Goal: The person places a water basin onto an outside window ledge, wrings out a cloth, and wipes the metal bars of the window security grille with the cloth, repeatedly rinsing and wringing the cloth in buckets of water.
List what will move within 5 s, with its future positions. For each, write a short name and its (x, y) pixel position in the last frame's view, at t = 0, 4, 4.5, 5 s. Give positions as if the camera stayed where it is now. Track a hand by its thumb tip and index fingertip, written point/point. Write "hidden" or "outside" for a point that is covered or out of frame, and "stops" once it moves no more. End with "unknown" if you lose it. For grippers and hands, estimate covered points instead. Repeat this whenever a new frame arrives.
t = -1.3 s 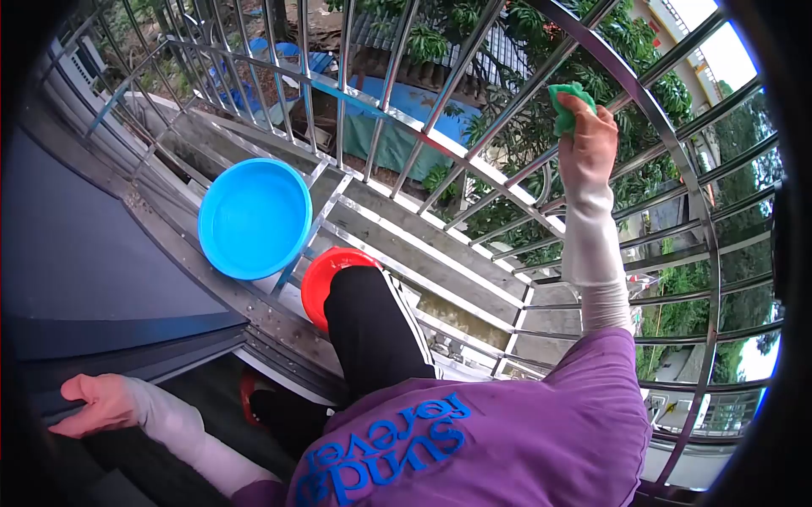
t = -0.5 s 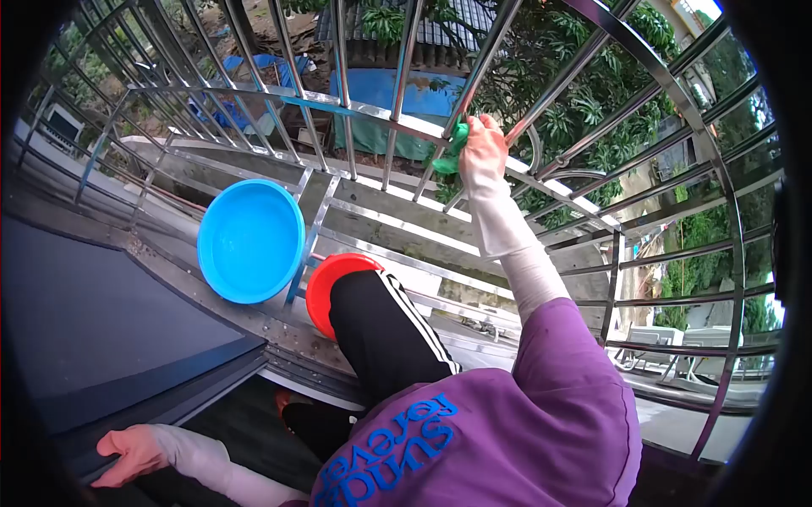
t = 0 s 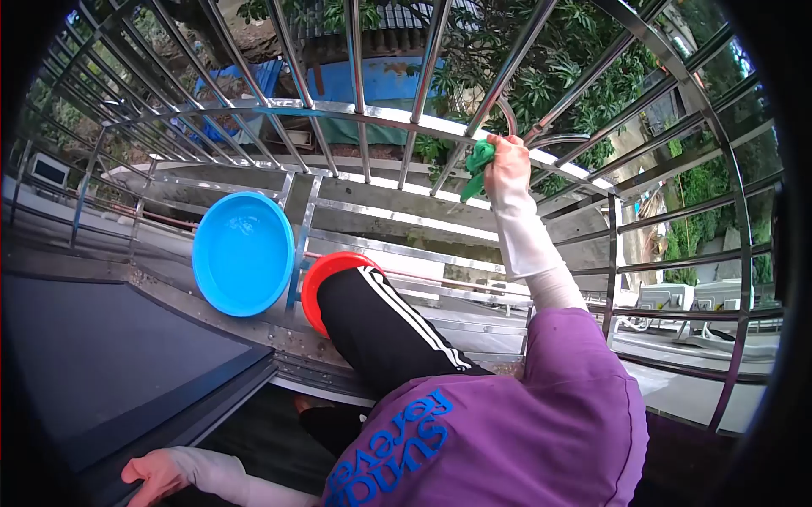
green cleaning cloth: (478, 166) hidden (325, 277) (331, 242)

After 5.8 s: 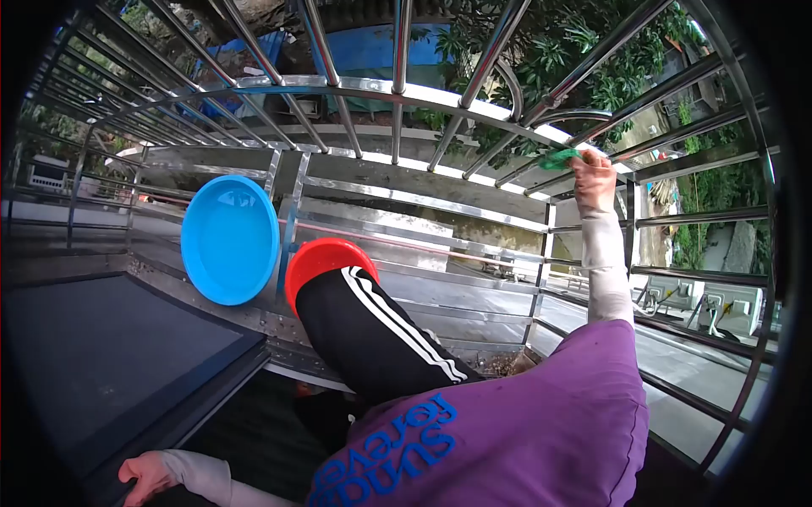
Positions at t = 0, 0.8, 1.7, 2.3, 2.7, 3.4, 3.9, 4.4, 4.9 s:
green cleaning cloth: (560, 160) (546, 155) (532, 108) (452, 95) outside (518, 42) (566, 83) (659, 94) (401, 228)
right hand: (577, 159)/(578, 158) (555, 142)/(565, 142) (512, 109)/(507, 110) (441, 104)/(441, 96) (482, 34)/(476, 12) (538, 42)/(538, 22) (561, 83)/(570, 71) (668, 98)/(667, 98) (408, 236)/(401, 208)

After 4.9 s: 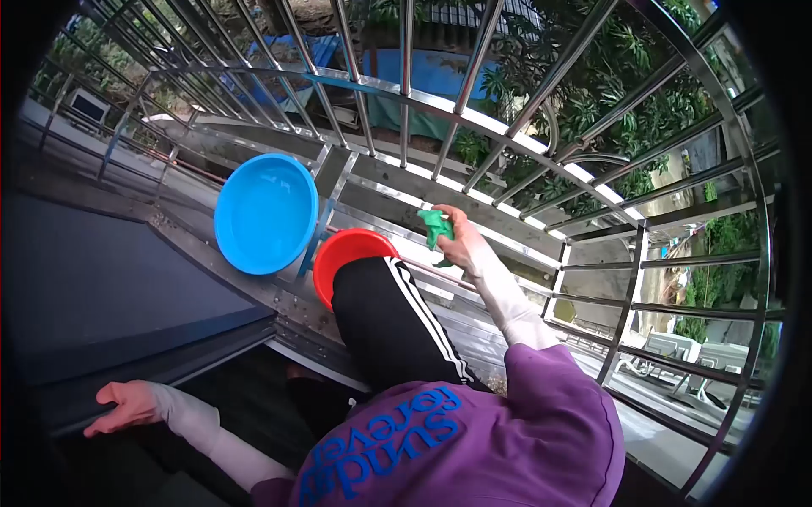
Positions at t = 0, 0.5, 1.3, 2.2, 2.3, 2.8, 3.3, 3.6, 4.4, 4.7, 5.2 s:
green cleaning cloth: (436, 229) (446, 172) (462, 50) (385, 65) (386, 87) (348, 259) (342, 239) outside outside (340, 91) (295, 54)
left hand: (95, 394)/(94, 422) (95, 395)/(95, 422) (97, 394)/(93, 421) (101, 393)/(97, 418) (102, 395)/(96, 420) (106, 393)/(101, 411) (111, 392)/(106, 407) (115, 391)/(110, 404) (119, 389)/(114, 399) (119, 393)/(115, 403) (123, 399)/(119, 407)
right hand: (442, 237)/(440, 212) (351, 274)/(347, 271) (461, 59)/(467, 51) (393, 56)/(387, 50) (393, 84)/(391, 78) (340, 257)/(345, 254) (342, 234)/(331, 227) outside outside (326, 68)/(320, 62) (292, 35)/(279, 27)

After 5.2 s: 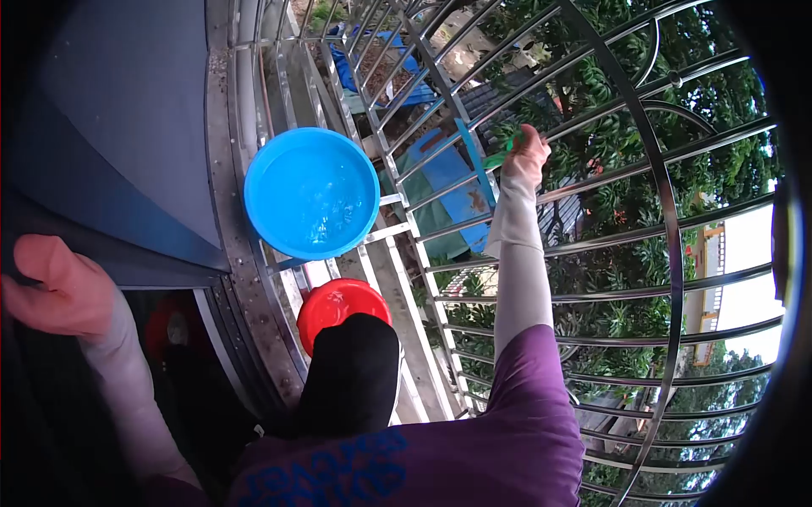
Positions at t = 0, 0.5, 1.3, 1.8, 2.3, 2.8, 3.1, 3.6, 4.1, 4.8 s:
green cleaning cloth: (504, 152) (467, 139) (448, 245) (432, 314) (377, 307) (454, 214) (464, 229) (458, 265) (486, 249) (496, 289)
right hand: (519, 141)/(523, 127) (486, 119)/(491, 117) (484, 210)/(485, 207) (434, 304)/(434, 295) (390, 304)/(386, 291) (459, 220)/(468, 220) (469, 233)/(480, 232) (459, 258)/(463, 259) (492, 249)/(510, 258) (500, 286)/(508, 299)

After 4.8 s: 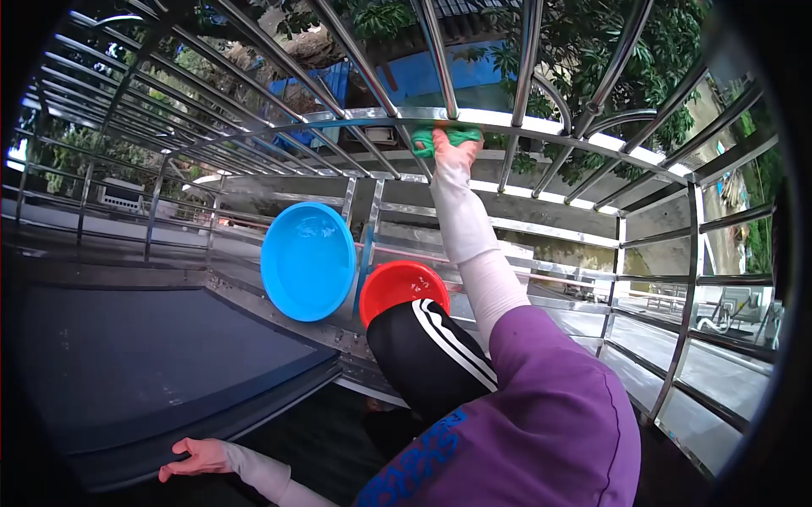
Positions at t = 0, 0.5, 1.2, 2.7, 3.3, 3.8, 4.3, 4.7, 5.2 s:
green cleaning cloth: (444, 138) (462, 174) hidden (510, 195) (541, 172) (594, 167) (655, 165) (666, 142) (643, 201)
right hand: (440, 132)/(467, 124) (454, 185)/(462, 174) (406, 292)/(397, 292) (515, 193)/(516, 183) (549, 169)/(557, 162) unknown

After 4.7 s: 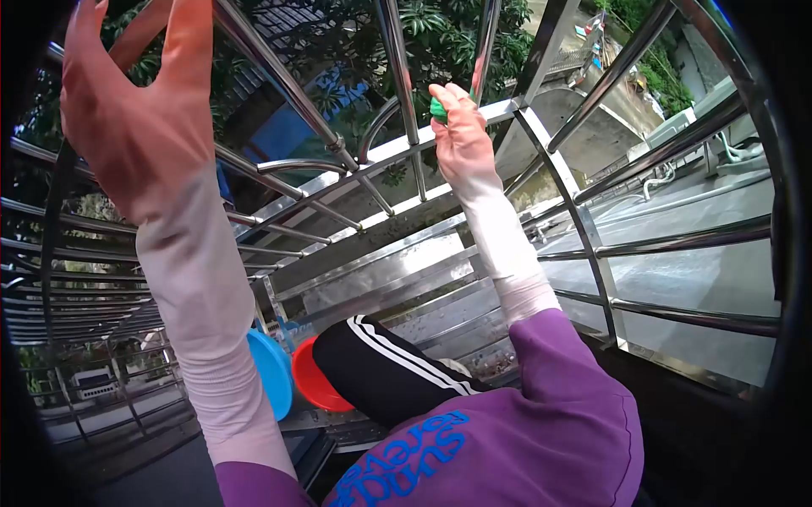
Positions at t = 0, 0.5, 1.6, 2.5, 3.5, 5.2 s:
green cleaning cloth: (438, 109) (454, 177) (512, 101) (503, 138) hidden hidden
left hand: outside outside/(181, 15) outside outside unknown
right hand: (440, 119)/(435, 93) (458, 160)/(454, 146) (513, 76)/(524, 81) (486, 146)/(486, 129) (322, 368)/(319, 359) unknown

